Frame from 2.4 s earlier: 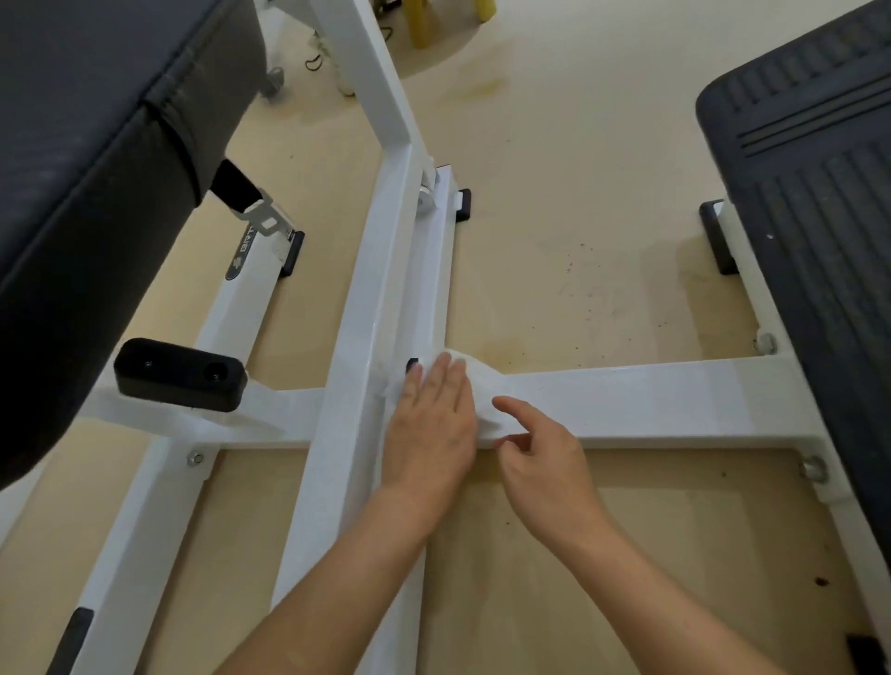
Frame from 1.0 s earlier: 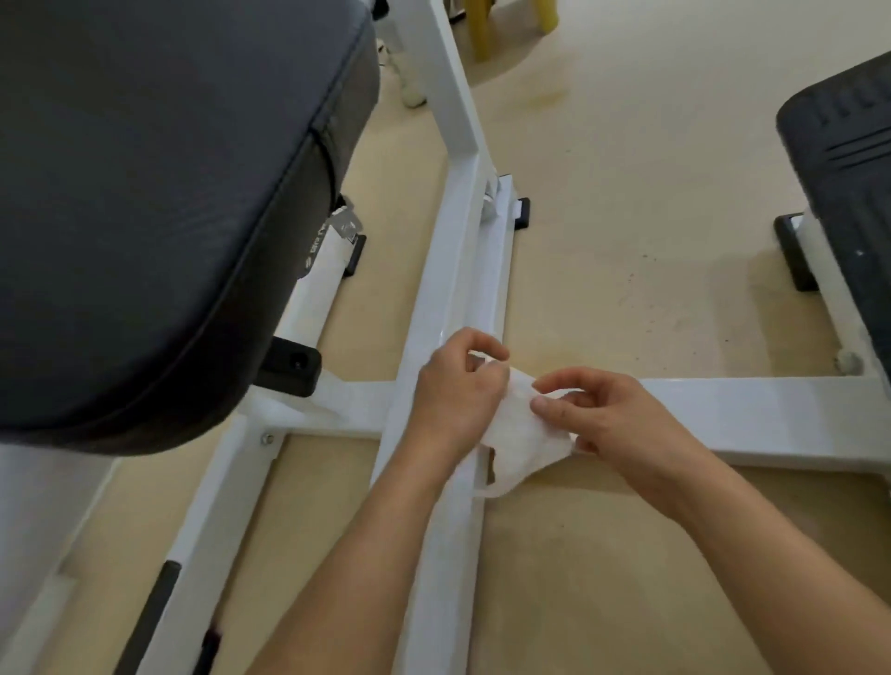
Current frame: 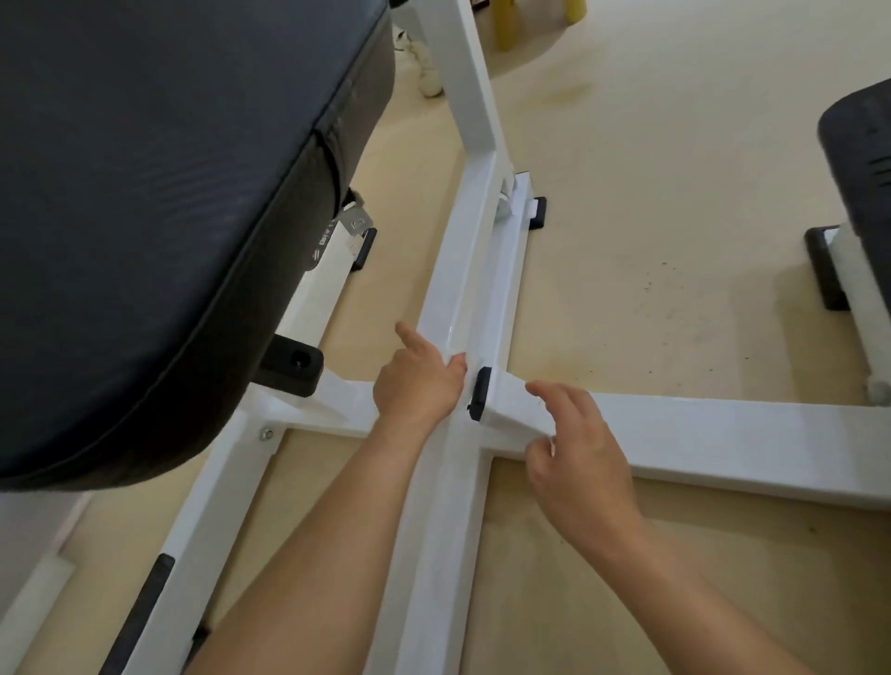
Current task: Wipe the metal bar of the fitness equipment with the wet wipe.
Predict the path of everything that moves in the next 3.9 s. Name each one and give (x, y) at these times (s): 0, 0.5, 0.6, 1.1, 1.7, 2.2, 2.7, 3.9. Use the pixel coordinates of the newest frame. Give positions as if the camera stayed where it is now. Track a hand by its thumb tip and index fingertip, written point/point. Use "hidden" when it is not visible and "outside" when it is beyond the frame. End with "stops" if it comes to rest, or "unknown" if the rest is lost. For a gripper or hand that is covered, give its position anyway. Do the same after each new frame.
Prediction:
white wet wipe: (445, 418) hidden hidden hidden hidden (401, 544) (430, 433) hidden
left hand: (457, 343)/(395, 310) (491, 231)/(438, 198) (494, 208)/(444, 183) (486, 248)/(437, 217) (439, 470)/(379, 398) (394, 499)/(349, 424) (436, 422)/(378, 393) (483, 234)/(466, 176)
right hand: (547, 436)/(529, 380) (563, 414)/(551, 353) (566, 403)/(562, 341) (573, 436)/(557, 376) (494, 516)/(474, 441) (442, 523)/(446, 464) (457, 532)/(450, 467) (620, 416)/(608, 373)

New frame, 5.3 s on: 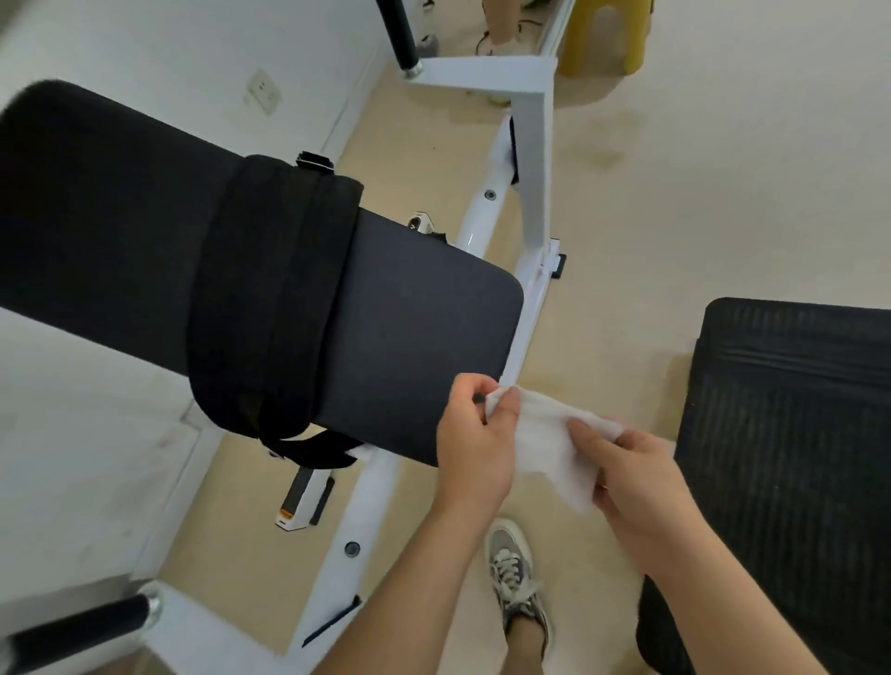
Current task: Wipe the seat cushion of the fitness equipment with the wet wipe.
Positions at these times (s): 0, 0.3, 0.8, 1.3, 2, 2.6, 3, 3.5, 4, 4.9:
white wet wipe: (551, 440) (441, 377) (472, 289) (450, 303) (465, 295) (446, 352) (445, 358) (457, 314) (384, 387) (343, 381)
left hand: (519, 388)/(512, 397) (437, 348)/(429, 355) (435, 297)/(443, 269) (411, 291)/(420, 260) (398, 281)/(418, 258) (396, 294)/(415, 270) (403, 293)/(418, 277) (410, 286)/(419, 265) (404, 289)/(419, 274) (330, 326)/(326, 290)
right hand: (577, 423)/(565, 425) (468, 377)/(469, 337) (422, 339)/(460, 300) (439, 315)/(462, 280) (432, 278)/(461, 253) (424, 342)/(447, 325) (436, 367)/(442, 340) (425, 315)/(432, 283) (394, 394)/(401, 353) (344, 386)/(350, 342)

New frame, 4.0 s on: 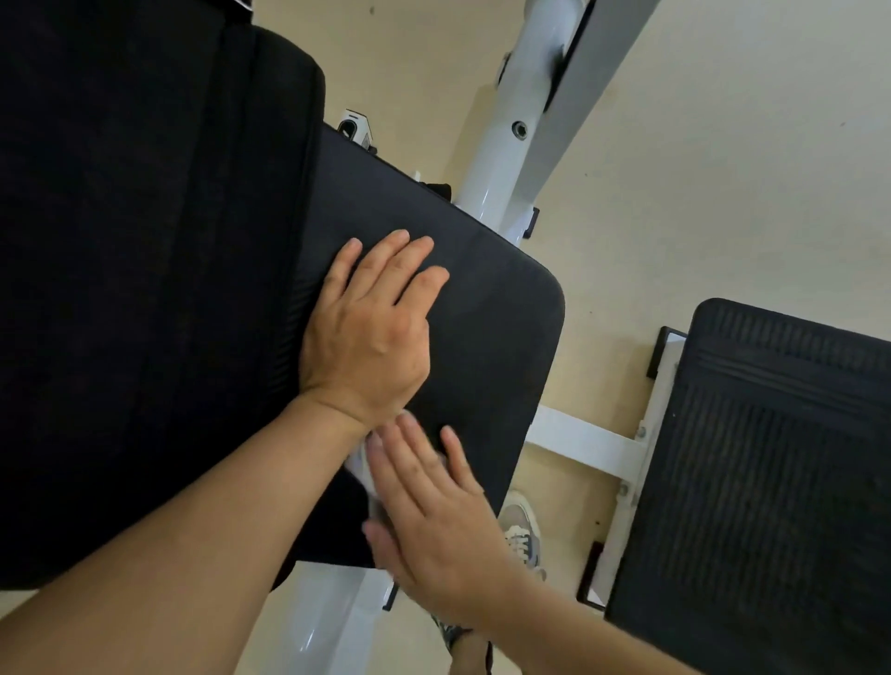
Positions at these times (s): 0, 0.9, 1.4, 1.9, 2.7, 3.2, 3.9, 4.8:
white wet wipe: (368, 473) (295, 475) (317, 425) (194, 259) outside (134, 313) (200, 396) (355, 283)
black padded belt: (146, 278) (146, 278) (156, 309) outside outside (119, 483) (186, 511) (186, 511)
left hand: (408, 302)/(426, 270) (268, 380)/(256, 303) (120, 341)/outside outside outside (141, 494)/(116, 478) (119, 547)/(105, 508) outside
right hand: (387, 484)/(394, 409) (297, 485)/(304, 396) (333, 467)/(301, 410) (45, 20)/(76, 149) outside (141, 337)/(85, 272) (178, 417)/(195, 312) (327, 274)/(406, 229)

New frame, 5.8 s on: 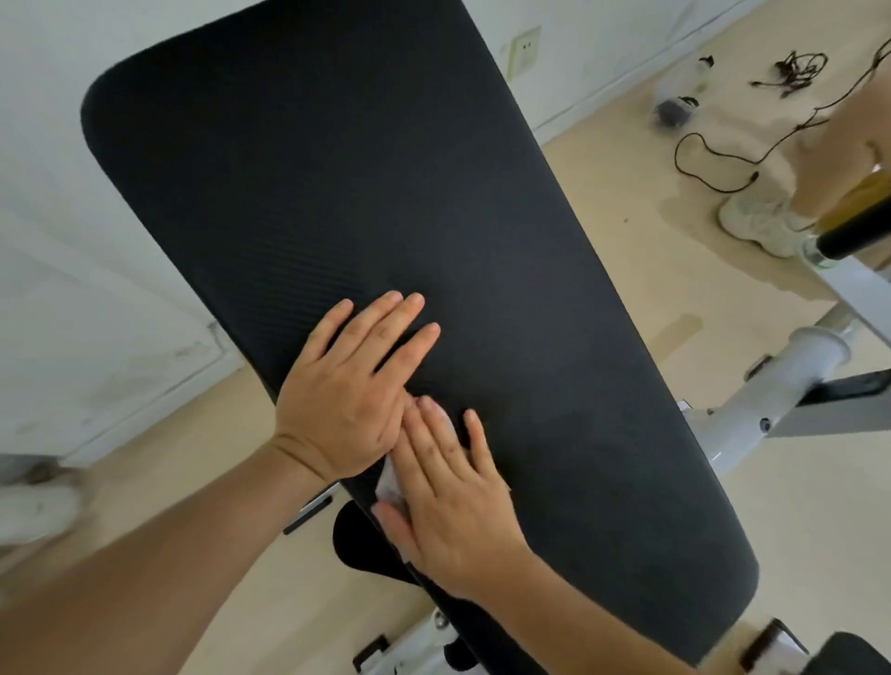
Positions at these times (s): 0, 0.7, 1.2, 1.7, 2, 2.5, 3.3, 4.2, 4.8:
white wet wipe: (393, 480) (423, 378) (328, 301) (246, 120) (233, 187) (198, 213) (427, 157) (667, 454) (690, 512)
left hand: (401, 362)/(421, 317) (246, 287)/(176, 251) (238, 301)/(180, 271) (227, 289)/(170, 253) (223, 291)/(172, 256) (220, 283)/(163, 249) (237, 300)/(186, 272) (582, 391)/(602, 350) (591, 385)/(605, 347)
right hand: (405, 470)/(425, 397) (426, 367)/(431, 292) (320, 318)/(284, 247) (227, 111)/(208, 35) (127, 226)/(99, 139) (199, 200)/(180, 109) (402, 146)/(455, 87) (674, 438)/(688, 415) (711, 503)/(747, 503)

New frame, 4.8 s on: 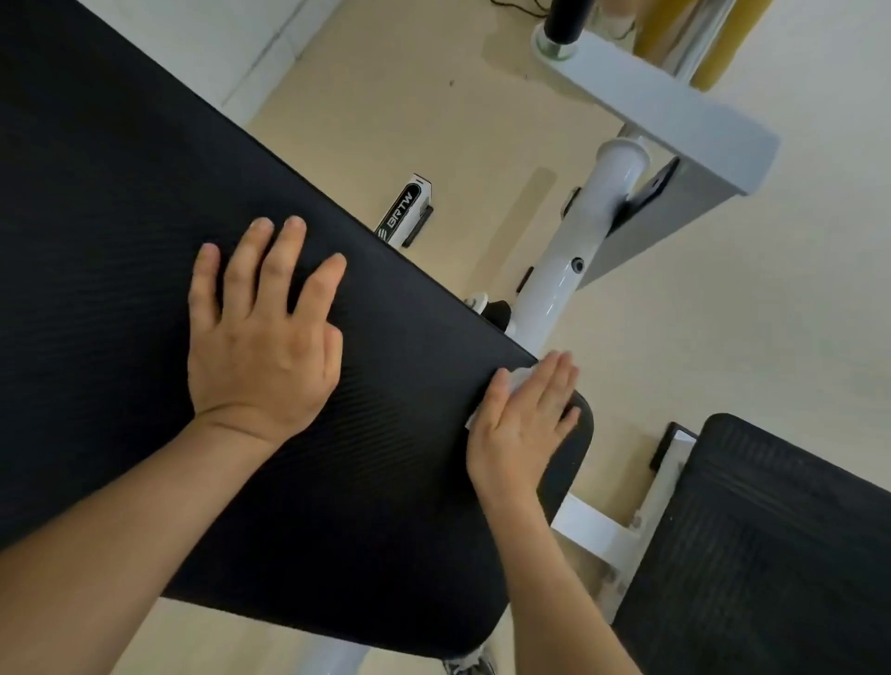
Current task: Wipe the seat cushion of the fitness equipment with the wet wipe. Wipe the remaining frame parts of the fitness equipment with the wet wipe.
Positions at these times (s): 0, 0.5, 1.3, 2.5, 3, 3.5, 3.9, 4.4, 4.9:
white wet wipe: (507, 390) (456, 405) (571, 435) (476, 315) (416, 308) (497, 368) (519, 306) (560, 228) (563, 219)
left hand: (308, 305)/(317, 250) (311, 311)/(323, 253) (310, 316)/(321, 251) (322, 309)/(324, 254) (319, 290)/(321, 253) (439, 339)/(408, 275) (549, 361)/(533, 336) (603, 341)/(567, 289) (573, 316)/(540, 277)
right hand: (516, 376)/(563, 357) (441, 411)/(502, 378) (557, 442)/(598, 416) (498, 412)/(470, 329) (456, 386)/(407, 335) (539, 412)/(494, 397) (563, 334)/(524, 307) (578, 288)/(557, 237) (593, 286)/(561, 231)

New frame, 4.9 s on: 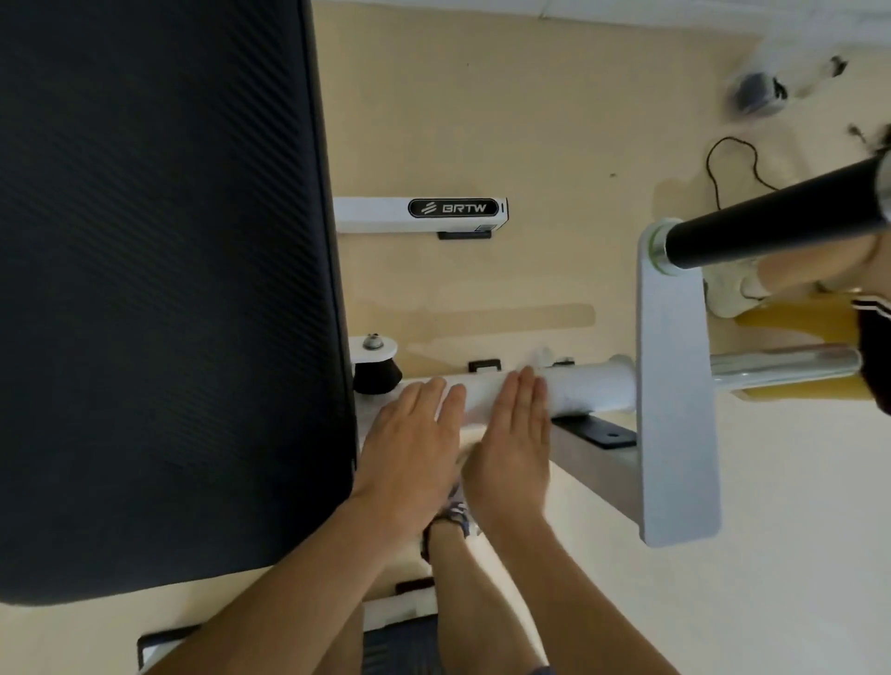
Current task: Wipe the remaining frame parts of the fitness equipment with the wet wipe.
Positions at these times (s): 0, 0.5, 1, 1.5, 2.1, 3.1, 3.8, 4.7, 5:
white wet wipe: (532, 370) (488, 376) (453, 386) (466, 390) (499, 404) (543, 415) (570, 513) (599, 511) (611, 516)
left hand: (440, 448)/(458, 390) (445, 478)/(449, 411) (416, 493)/(415, 439) (444, 442)/(443, 386) (474, 434)/(474, 420) (546, 420)/(547, 415) (561, 512)/(559, 510) (577, 507)/(585, 506) (620, 513)/(594, 494)
right hand: (488, 443)/(519, 376) (473, 424)/(478, 370) (452, 458)/(426, 432) (439, 453)/(434, 401) (472, 451)/(466, 416) (567, 484)/(561, 487) (607, 497)/(590, 504) (616, 509)/(596, 489) (605, 521)/(606, 525)

